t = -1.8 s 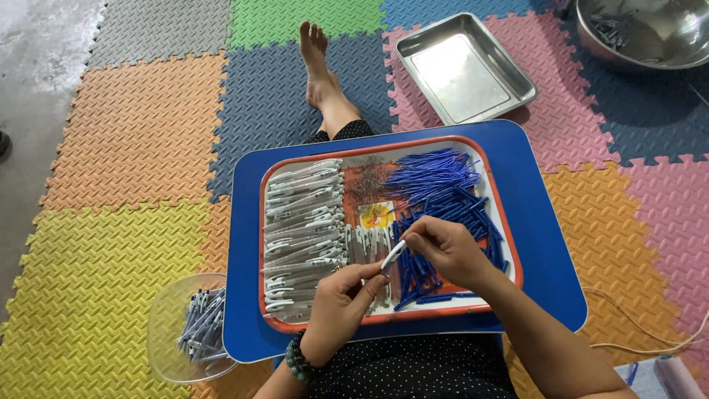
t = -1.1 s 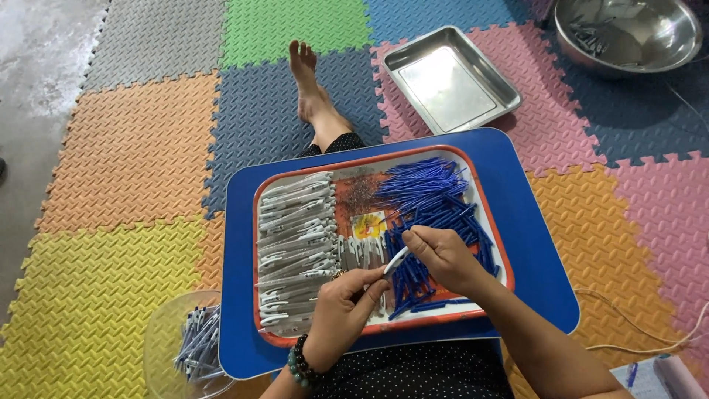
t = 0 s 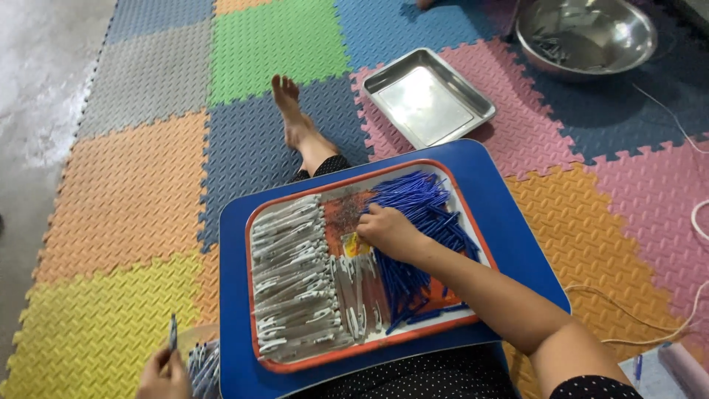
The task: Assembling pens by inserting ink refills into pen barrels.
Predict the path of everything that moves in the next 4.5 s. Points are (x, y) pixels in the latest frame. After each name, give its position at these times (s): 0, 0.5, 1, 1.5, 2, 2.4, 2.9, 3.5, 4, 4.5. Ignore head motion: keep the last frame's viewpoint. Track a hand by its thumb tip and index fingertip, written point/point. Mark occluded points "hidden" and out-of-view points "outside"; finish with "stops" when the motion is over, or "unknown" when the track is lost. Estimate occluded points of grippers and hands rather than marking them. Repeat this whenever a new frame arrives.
gray pen barrel with white clip: hidden hidden (347, 299) (341, 286) (357, 285) (371, 289) (374, 292) (374, 285) (372, 281) (370, 287)
left hand: (175, 353)/(167, 350) (332, 316)/(324, 310) (358, 321)/(342, 312) (334, 303)/(326, 291) (373, 292)/(369, 274) (378, 297)/(375, 281) (382, 299)/(379, 285) (382, 300)/(378, 280) (374, 300)/(373, 279) (373, 304)/(369, 285)
right hand: (364, 239)/(366, 236) (360, 251)/(355, 241) (397, 252)/(391, 244) (397, 253)/(389, 242) (391, 253)/(386, 242) (378, 284)/(375, 275) (378, 284)/(375, 275) (419, 238)/(413, 227) (437, 214)/(431, 209) (435, 219)/(434, 215)

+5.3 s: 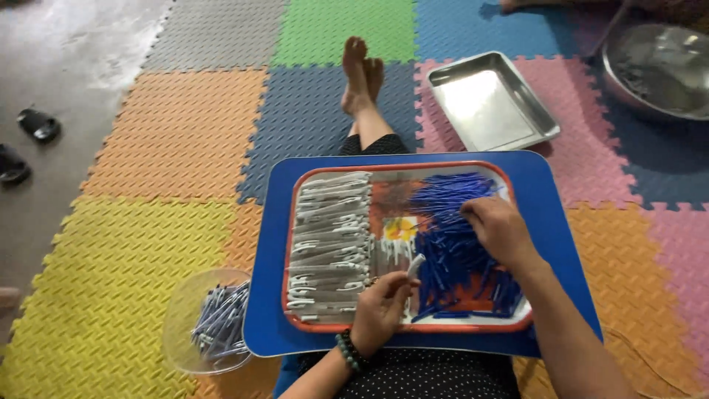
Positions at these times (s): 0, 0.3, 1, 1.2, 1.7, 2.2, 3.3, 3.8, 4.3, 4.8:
gray pen barrel with white clip: (412, 270) (410, 267) (412, 267) (409, 267) (408, 266) (407, 266) (409, 265) (412, 269) (418, 258) (423, 259)
thin blue ink refill: (456, 217) (433, 243) (423, 250) hidden hidden hidden hidden hidden hidden hidden
blue pen plunger: hidden hidden hidden hidden hidden (436, 230) (425, 248) (432, 243) (438, 239) (444, 241)
right hand: (467, 216)/(465, 209) (447, 243)/(446, 238) (447, 241)/(435, 238) (428, 227)/(411, 211) (446, 231)/(442, 223) (444, 232)/(440, 222) (438, 250)/(429, 245) (442, 241)/(435, 231) (447, 239)/(438, 232) (447, 245)/(438, 239)

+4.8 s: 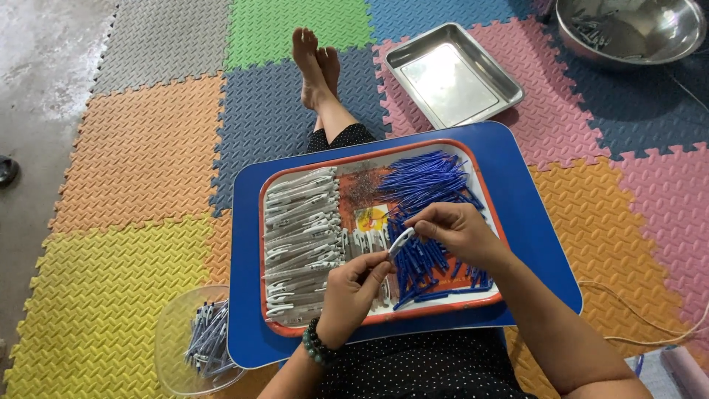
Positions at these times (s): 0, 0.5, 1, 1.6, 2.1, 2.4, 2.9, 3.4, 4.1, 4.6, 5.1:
gray pen barrel with white clip: (395, 247) (355, 244) hidden hidden hidden hidden hidden hidden hidden hidden hidden
gray pen barrel with white clip: hidden hidden hidden hidden (371, 245) (376, 245) (382, 270) stops
left hand: (388, 270)/(392, 256) (347, 265)/(351, 250) (211, 298)/(198, 292) (368, 244)/(351, 239) (374, 256)/(373, 225) (377, 266)/(370, 235) (388, 280)/(384, 259) (388, 282)/(383, 261) (386, 284)/(382, 263) stops
right hand: (417, 230)/(408, 226) (416, 220)/(406, 197) (380, 217)/(375, 216) (371, 221)/(377, 211) (382, 218)/(378, 209) (396, 209)/(387, 197) (387, 263)/(382, 251) (388, 263)/(383, 250) (450, 197)/(445, 190) (430, 193)/(431, 190) (429, 197)/(423, 190)

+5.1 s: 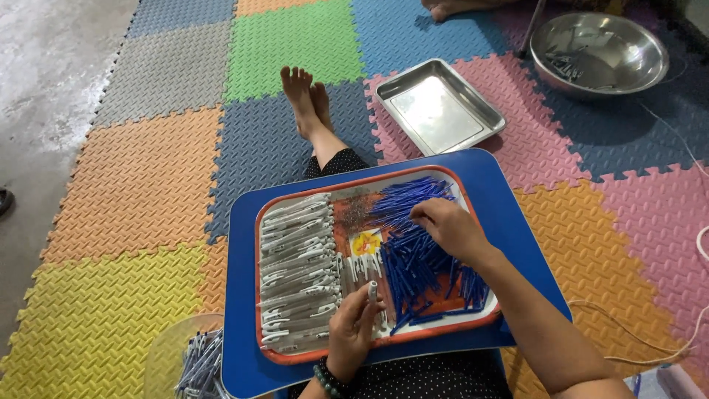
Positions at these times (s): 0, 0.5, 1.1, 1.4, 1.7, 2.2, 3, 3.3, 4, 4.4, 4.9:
gray pen barrel with white clip: (372, 294) (374, 289) (381, 288) (376, 286) (375, 286) (373, 284) (378, 283) (379, 284) (377, 284) (383, 277) (382, 274)
thin blue ink refill: (405, 224) (391, 265) (386, 274) hidden hidden hidden hidden hidden hidden hidden hidden
blue pen plunger: hidden hidden hidden hidden hidden (388, 264) (388, 260) (387, 261) (384, 262) (396, 249) (395, 252)
right hand: (419, 221)/(414, 214) (402, 264)/(400, 259) (398, 265)/(391, 264) (413, 232)/(406, 230) (412, 241)/(410, 237) (398, 266)/(394, 261) (399, 265)/(392, 254) (395, 263)/(387, 246) (390, 270)/(381, 258) (406, 244)/(395, 242) (398, 253)/(390, 252)

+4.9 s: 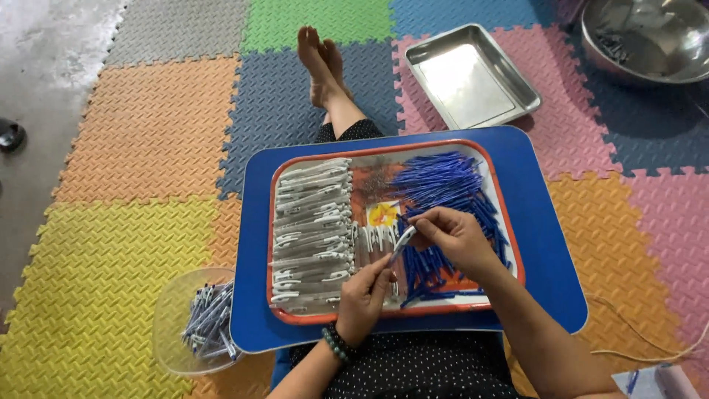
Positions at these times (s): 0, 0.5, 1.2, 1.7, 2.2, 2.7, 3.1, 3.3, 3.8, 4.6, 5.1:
gray pen barrel with white clip: (399, 246) (399, 248) (321, 254) (183, 303) hidden hidden hidden hidden hidden hidden hidden
gray pen barrel with white clip: hidden hidden hidden hidden (365, 241) (385, 249) (389, 261) (391, 266) (385, 255) stops
thin blue ink refill: hidden hidden hidden hidden hidden hidden hidden hidden (443, 186) (420, 221) (426, 225)
left hand: (389, 274)/(391, 256) (390, 275)/(391, 257) (333, 262)/(338, 252) (189, 319)/(187, 320) (225, 265)/(217, 256) (391, 273)/(386, 245) (394, 279)/(395, 258) (396, 281)/(397, 260) (389, 278)/(385, 252) stops
right hand: (417, 226)/(409, 224) (417, 226)/(407, 227) (393, 216)/(395, 212) (387, 212)/(387, 205) (367, 227)/(367, 222) (399, 239)/(391, 223) (397, 255)/(394, 246) (402, 261)/(399, 254) (455, 185)/(450, 178) (447, 217)/(443, 212) (457, 221)/(452, 215)

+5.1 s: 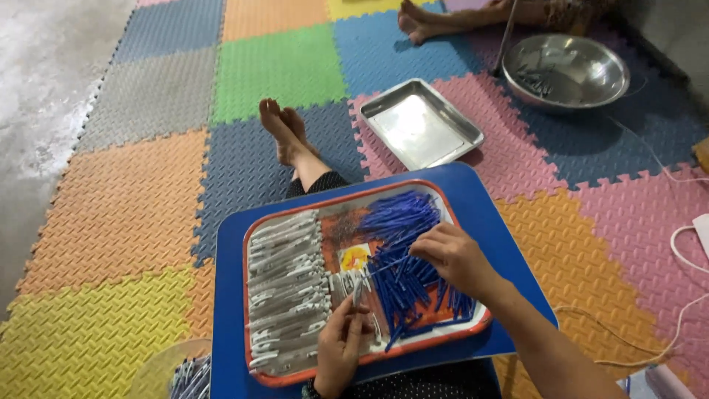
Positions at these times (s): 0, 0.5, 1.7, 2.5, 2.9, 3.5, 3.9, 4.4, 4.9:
gray pen barrel with white clip: (357, 296) (365, 308) (357, 305) (362, 307) (367, 304) (365, 303) (369, 302) (366, 296) (368, 294)
thin blue ink refill: (390, 264) (372, 273) hidden hidden hidden hidden hidden hidden hidden
blue pen plunger: hidden hidden (405, 276) (368, 281) (372, 269) (373, 270) (373, 276) (376, 268) (380, 272)
left hand: (361, 322)/(355, 294) (367, 328)/(365, 299) (360, 327)/(359, 306) (366, 327)/(366, 305) (368, 325)/(369, 302) (368, 323)/(368, 303) (370, 319)/(371, 300) (363, 318)/(367, 294) (362, 321)/(370, 301)
right hand: (418, 256)/(412, 252) (380, 258)/(377, 247) (409, 282)/(411, 276) (372, 301)/(358, 269) (380, 273)/(371, 246) (373, 285)/(369, 258) (378, 288)/(371, 268) (380, 278)/(375, 262) (382, 269)/(374, 270)

